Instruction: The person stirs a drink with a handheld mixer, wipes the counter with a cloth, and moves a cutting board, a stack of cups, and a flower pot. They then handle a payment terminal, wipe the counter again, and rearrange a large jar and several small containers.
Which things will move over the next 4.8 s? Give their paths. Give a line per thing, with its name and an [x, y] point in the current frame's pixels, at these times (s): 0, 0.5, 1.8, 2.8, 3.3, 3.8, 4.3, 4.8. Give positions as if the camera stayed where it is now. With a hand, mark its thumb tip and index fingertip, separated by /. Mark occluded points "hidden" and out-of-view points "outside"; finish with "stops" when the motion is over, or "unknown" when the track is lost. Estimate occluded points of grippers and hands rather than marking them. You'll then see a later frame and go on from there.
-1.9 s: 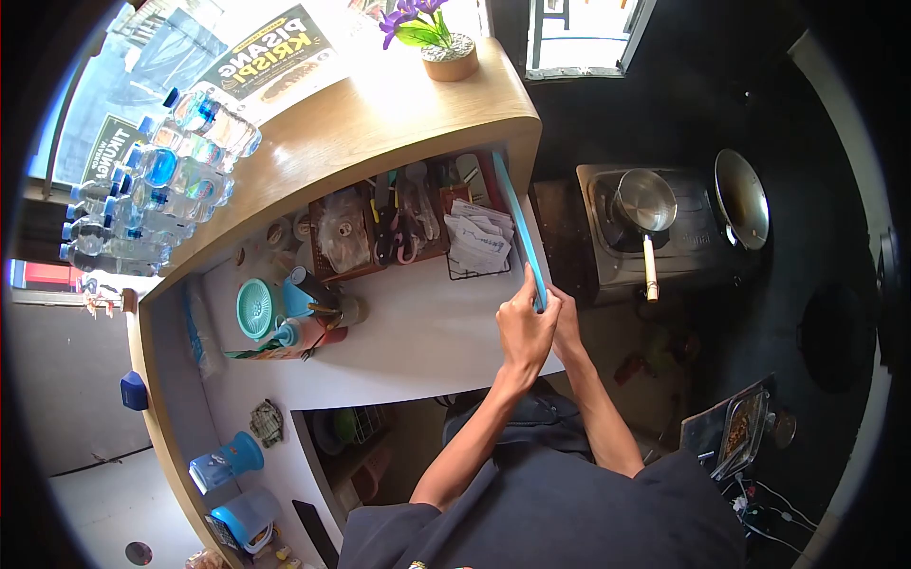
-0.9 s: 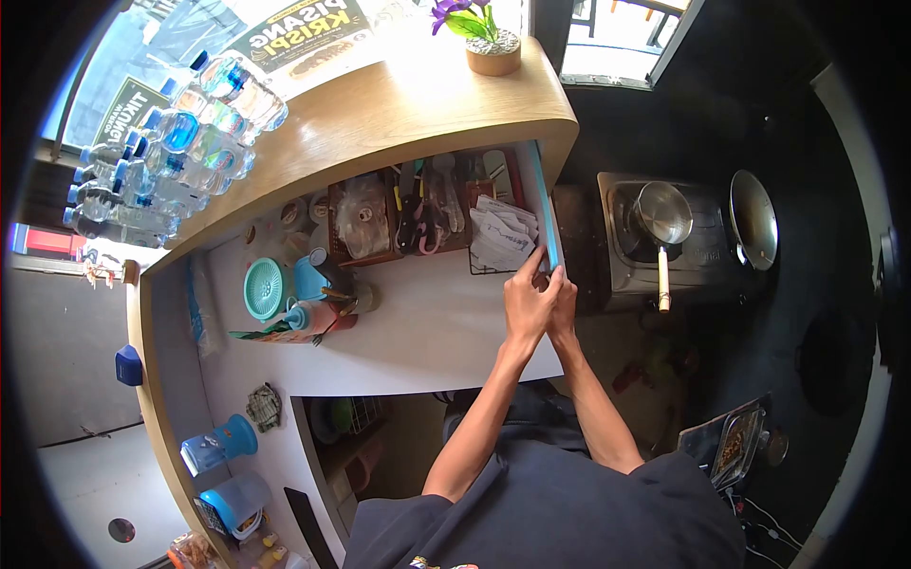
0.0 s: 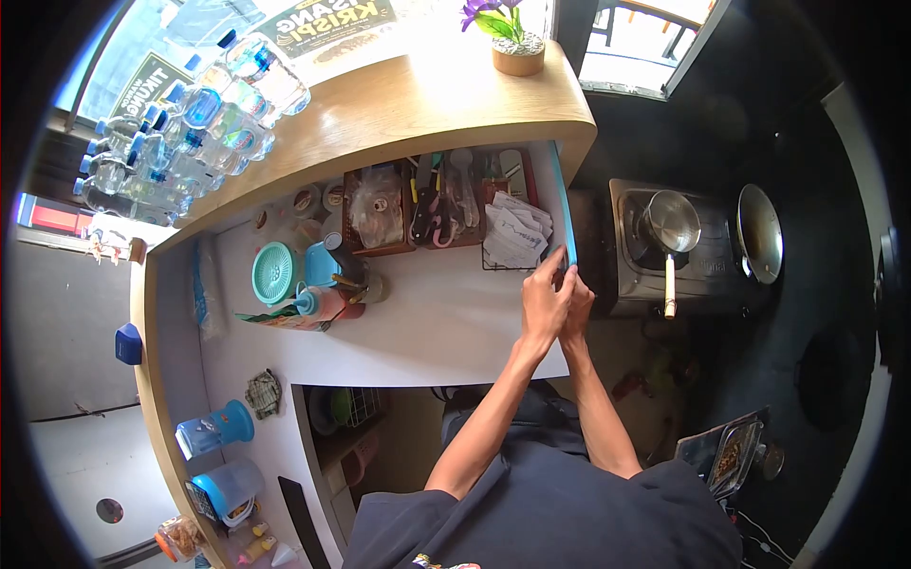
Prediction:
left hand: [571, 269]/[560, 248] [574, 269]/[561, 244] [356, 464]/[357, 455] [294, 475]/[298, 466] [217, 422]/[220, 412] [199, 340]/[203, 350] [206, 331]/[205, 339] [197, 331]/[196, 336]
right hand: [551, 277]/[557, 275] [551, 275]/[556, 276] [379, 442]/[380, 427] [276, 419]/[278, 414] [231, 403]/[235, 399] [203, 327]/[216, 302] [199, 326]/[206, 302] [201, 325]/[204, 301]

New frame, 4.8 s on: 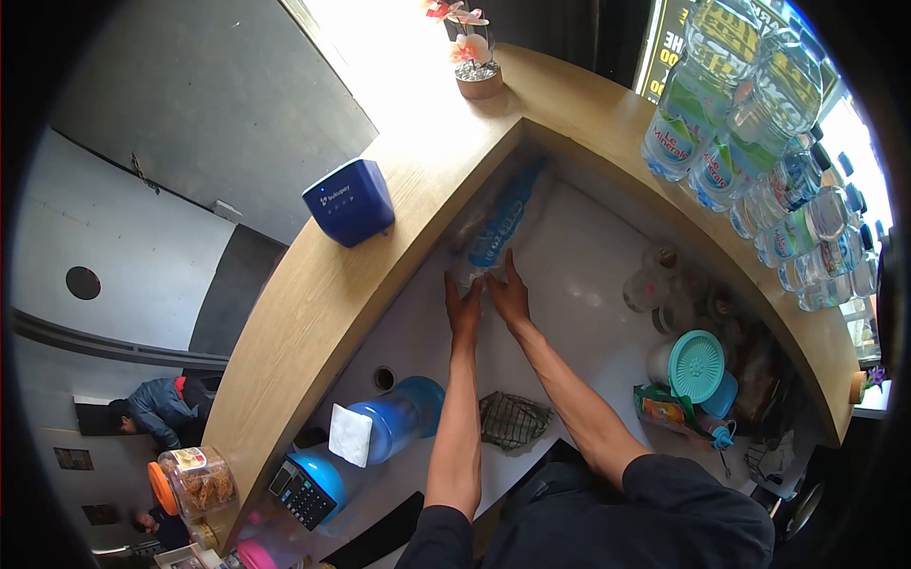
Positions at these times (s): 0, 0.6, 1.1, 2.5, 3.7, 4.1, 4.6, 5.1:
small pot with pink orchid: [477, 65] [477, 65] [477, 65] [550, 381] [570, 383] [563, 397] stops
left hand: [478, 277]/[449, 269] [502, 175]/[484, 155] [465, 101]/[440, 92] [533, 405]/[515, 377] [556, 404]/[545, 381] [519, 419]/[515, 408] [330, 295]/[327, 272] [318, 216]/[324, 210]
right hand: [486, 274]/[511, 246] [508, 171]/[532, 147] [485, 101]/[513, 65] [546, 402]/[564, 365] [568, 395]/[579, 364] [571, 458]/[582, 428] [389, 255]/[411, 217] [353, 187]/[378, 163]

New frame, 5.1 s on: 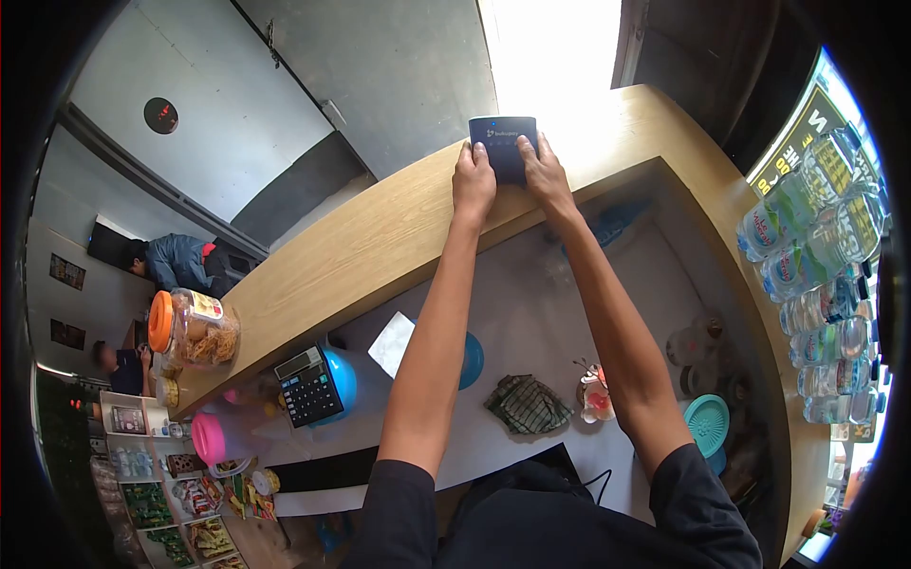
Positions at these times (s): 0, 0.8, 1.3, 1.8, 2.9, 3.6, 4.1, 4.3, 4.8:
blue QR payment terminal: [504, 148] [502, 162] [506, 366] [486, 436] [465, 429] stops
green checked cloth: [528, 404] [528, 404] [528, 404] [528, 404] [528, 404] [523, 411] [530, 408] [528, 424] [537, 403]
left hand: [476, 143]/[475, 143] [478, 166]/[471, 156] [480, 410]/[445, 357] [477, 462]/[461, 436] [459, 449]/[445, 430] [450, 451]/[450, 440] [476, 464]/[482, 461] [507, 441]/[520, 438] [520, 433]/[533, 400]
right hand: [521, 136]/[540, 131] [534, 147]/[537, 133] [545, 393]/[563, 335] [499, 450]/[514, 422] [477, 439]/[486, 418] [508, 424]/[515, 399] [521, 421]/[518, 399] [518, 431]/[520, 408] [524, 428]/[531, 404]

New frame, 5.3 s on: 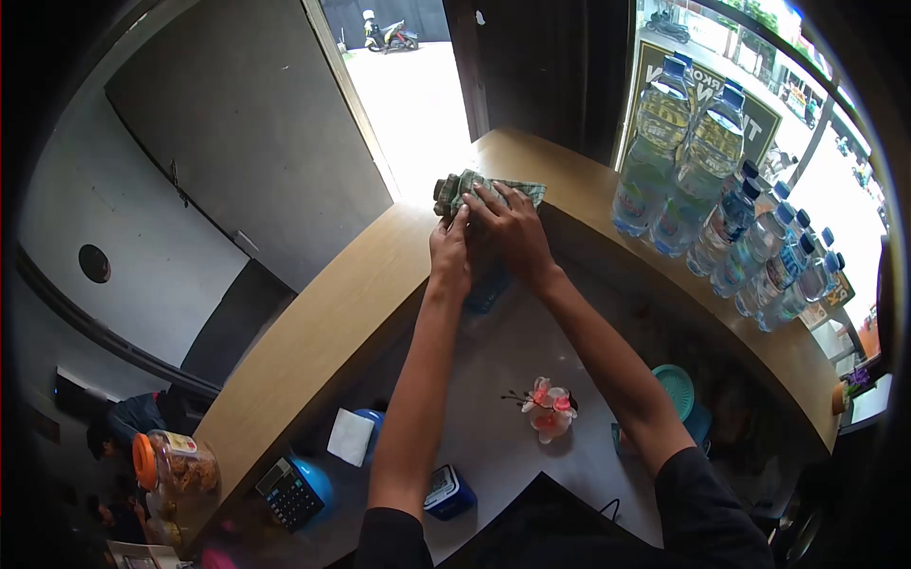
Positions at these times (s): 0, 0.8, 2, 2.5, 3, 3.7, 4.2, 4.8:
green checked cloth: [481, 196] [497, 153] [488, 135] [397, 206] [487, 166] [352, 265] [350, 272] [260, 353]
left hand: [463, 206]/[469, 202] [504, 420]/[495, 406] [512, 440]/[506, 416] [512, 440]/[504, 416] [512, 440]/[505, 417] [509, 442]/[502, 418] [507, 452]/[504, 427] [490, 526]/[494, 505]
right hand: [489, 219]/[468, 195] [498, 170]/[504, 150] [497, 142]/[504, 127] [413, 229]/[401, 201] [506, 181]/[499, 157] [382, 280]/[367, 252] [388, 273]/[371, 249] [286, 356]/[271, 330]

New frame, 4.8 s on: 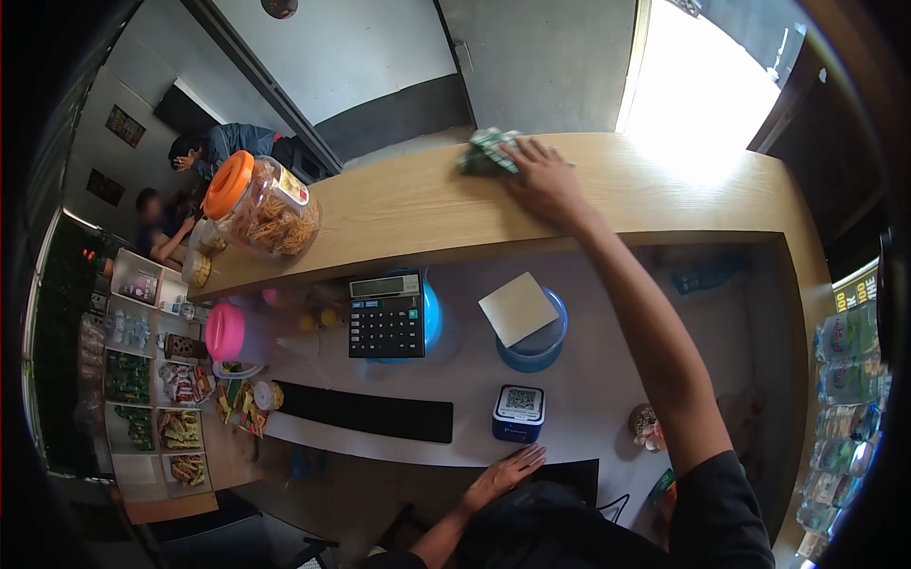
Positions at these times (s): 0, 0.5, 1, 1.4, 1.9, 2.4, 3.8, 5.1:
small pot with pink orchid: [648, 427] [648, 427] [648, 427] [648, 427] [648, 427] [648, 427] [758, 314] [785, 168]
green checked cloth: [497, 155] [601, 161] [500, 187] [439, 257] [584, 386] [586, 413] [586, 421] [586, 421]
left hand: [522, 471]/[545, 457] [451, 491]/[450, 469] [441, 503]/[437, 496] [419, 482]/[421, 481] [420, 486]/[420, 480] [424, 480]/[422, 475] [741, 338]/[750, 302] [783, 180]/[779, 160]
right hand: [504, 179]/[504, 142] [609, 187]/[607, 152] [508, 218]/[505, 179] [451, 287]/[456, 274] [582, 415]/[597, 389] [569, 433]/[580, 410] [741, 334]/[775, 329] [776, 182]/[798, 183]

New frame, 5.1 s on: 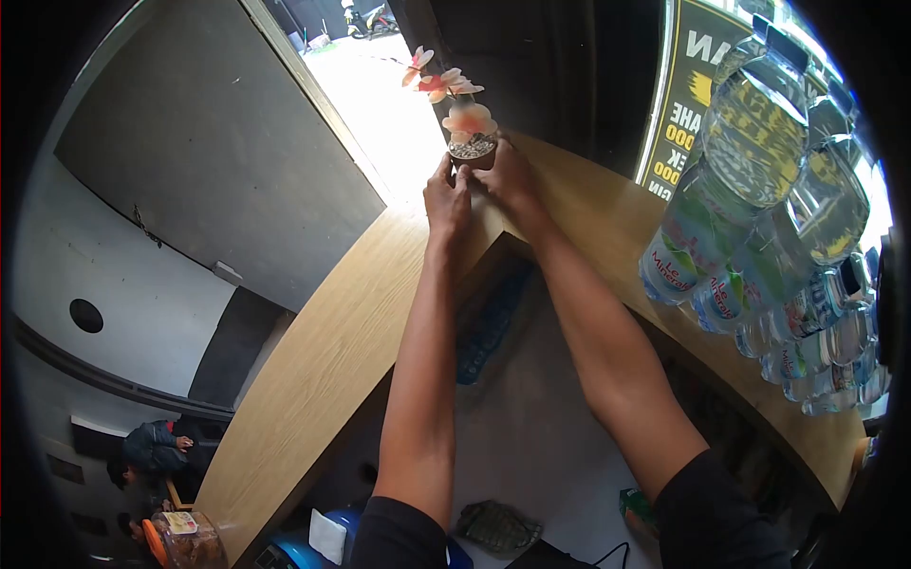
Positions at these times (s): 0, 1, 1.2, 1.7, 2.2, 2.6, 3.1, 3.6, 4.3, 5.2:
blue QR payment terminal: [458, 556] [458, 556] [458, 556] [442, 552] [438, 565] [407, 522] [331, 341] [328, 309] stops
left hand: [465, 165]/[447, 147] outside outside outside/[416, 557] outside [418, 568]/[359, 530] [342, 384]/[303, 335] [330, 348]/[305, 303] [326, 343]/[308, 308] [322, 348]/[299, 320]
right hand: [464, 172]/[495, 134] [483, 550]/[485, 530] outside/[456, 551] outside/[444, 545] outside/[445, 559] outside/[416, 524] [322, 391]/[324, 313] [321, 338]/[323, 288] [321, 331]/[339, 289] [324, 338]/[342, 302]

